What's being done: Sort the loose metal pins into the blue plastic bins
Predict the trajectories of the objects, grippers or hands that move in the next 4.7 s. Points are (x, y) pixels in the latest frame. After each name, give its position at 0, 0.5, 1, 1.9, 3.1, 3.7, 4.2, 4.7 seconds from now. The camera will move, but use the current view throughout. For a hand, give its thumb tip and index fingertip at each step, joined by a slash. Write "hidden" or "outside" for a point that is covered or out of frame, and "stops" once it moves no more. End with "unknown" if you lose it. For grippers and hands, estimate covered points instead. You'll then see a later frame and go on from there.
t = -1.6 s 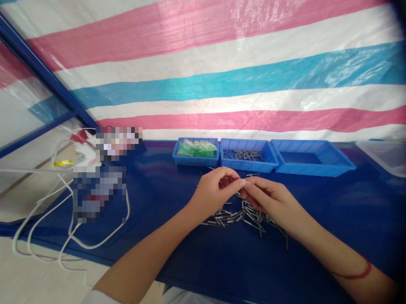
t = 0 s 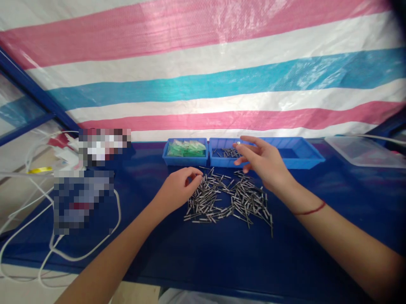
thin metal pin: hidden hidden (225, 180) (226, 182) (236, 152) hidden hidden hidden
left hand: (201, 178)/(203, 177) (222, 201)/(219, 201) (223, 181)/(223, 184) (223, 182)/(225, 182) (201, 167)/(203, 167) (214, 189)/(215, 188) (215, 187)/(214, 188) (212, 184)/(211, 186)
right hand: (237, 147)/(238, 139) (232, 175)/(235, 163) (228, 188)/(225, 184) (225, 188)/(224, 188) (236, 154)/(238, 152) (237, 181)/(232, 181) (235, 183)/(231, 183) (234, 184)/(230, 186)

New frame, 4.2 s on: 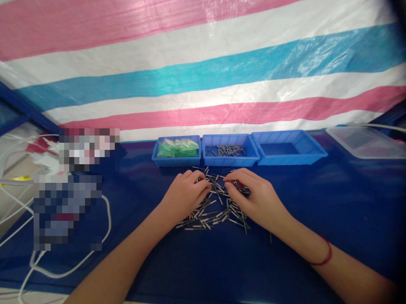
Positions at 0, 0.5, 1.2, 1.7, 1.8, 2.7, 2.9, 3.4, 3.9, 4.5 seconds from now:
left hand: (209, 190)/(209, 190) (205, 187)/(205, 188) (207, 191)/(203, 191) (217, 191)/(216, 192) (219, 190)/(219, 193) (221, 190)/(219, 187) (220, 188)/(217, 189) (195, 173)/(192, 158) (199, 192)/(201, 191) (202, 190)/(201, 191)
right hand: (230, 185)/(225, 185) (229, 186)/(225, 188) (225, 190)/(222, 194) (223, 189)/(224, 191) (225, 188)/(224, 190) (227, 188)/(219, 185) (226, 191)/(217, 189) (233, 160)/(226, 167) (234, 163)/(230, 166) (231, 172)/(228, 177)

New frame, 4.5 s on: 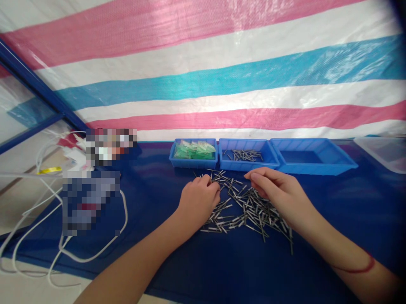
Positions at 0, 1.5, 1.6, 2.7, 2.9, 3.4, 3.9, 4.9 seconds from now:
left hand: (218, 192)/(216, 193) (233, 186)/(233, 186) (233, 186)/(233, 185) (219, 181)/(222, 184) (216, 186)/(218, 189) (195, 207)/(193, 208) (208, 196)/(206, 188) (224, 192)/(225, 184)
right hand: (251, 175)/(246, 180) (239, 188)/(236, 192) (240, 190)/(238, 187) (269, 149)/(261, 151) (267, 167)/(262, 165) (253, 179)/(248, 181) (243, 191)/(237, 194) (280, 187)/(273, 190)

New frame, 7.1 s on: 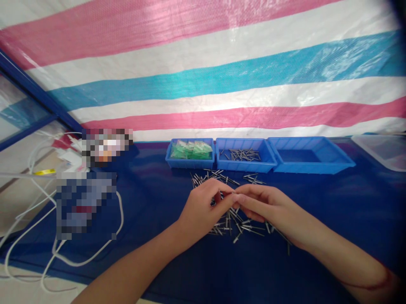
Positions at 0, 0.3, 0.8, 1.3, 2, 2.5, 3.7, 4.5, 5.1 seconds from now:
thin metal pin: hidden hidden hidden hidden hidden hidden hidden (221, 172) (235, 188)
left hand: (238, 198)/(233, 198) (236, 196)/(233, 194) (239, 203)/(240, 207) (229, 188)/(228, 180) (259, 203)/(256, 201) (269, 205)/(258, 202) (237, 188)/(240, 189) (219, 172)/(221, 173) (235, 193)/(236, 194)
right hand: (234, 197)/(230, 203) (240, 196)/(240, 194) (243, 203)/(247, 205) (252, 155)/(249, 167) (268, 164)/(263, 160) (267, 167)/(261, 163) (239, 187)/(235, 188) (244, 193)/(236, 194) (242, 191)/(235, 191)

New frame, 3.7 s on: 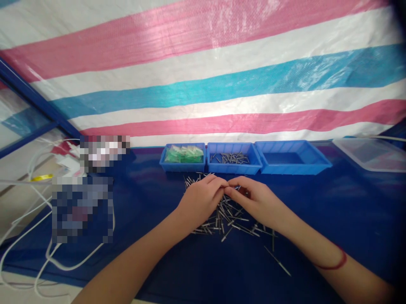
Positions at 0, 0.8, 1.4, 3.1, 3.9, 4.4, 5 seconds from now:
thin metal pin: hidden (210, 175) (223, 190) (234, 147) hidden hidden hidden
left hand: (225, 190)/(228, 191) (208, 175)/(211, 176) (223, 195)/(225, 196) (224, 188)/(222, 173) (264, 214)/(254, 211) (254, 207)/(250, 208) (232, 184)/(233, 185)
right hand: (226, 189)/(224, 190) (231, 195)/(225, 196) (228, 192)/(222, 192) (237, 152)/(231, 156) (261, 164)/(257, 161) (256, 170)/(251, 168) (241, 184)/(240, 180)

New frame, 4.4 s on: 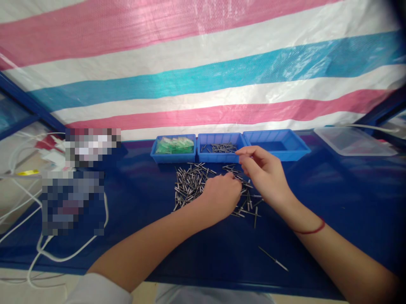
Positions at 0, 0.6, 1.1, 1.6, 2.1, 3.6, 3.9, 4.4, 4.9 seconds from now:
thin metal pin: hidden (221, 167) (216, 174) (218, 175) (216, 172) hidden hidden hidden hidden
left hand: (240, 192)/(237, 194) (219, 172)/(220, 172) (221, 179)/(221, 179) (219, 180)/(217, 179) (216, 177)/(215, 175) (230, 195)/(227, 193) (207, 178)/(206, 165) (210, 184)/(212, 178) (219, 195)/(222, 193)
right hand: (241, 157)/(236, 156) (226, 170)/(227, 167) (220, 177)/(219, 177) (223, 177)/(217, 175) (222, 177)/(216, 176) (239, 175)/(238, 180) (231, 189)/(233, 193) (231, 186)/(235, 192) (229, 188)/(230, 192)

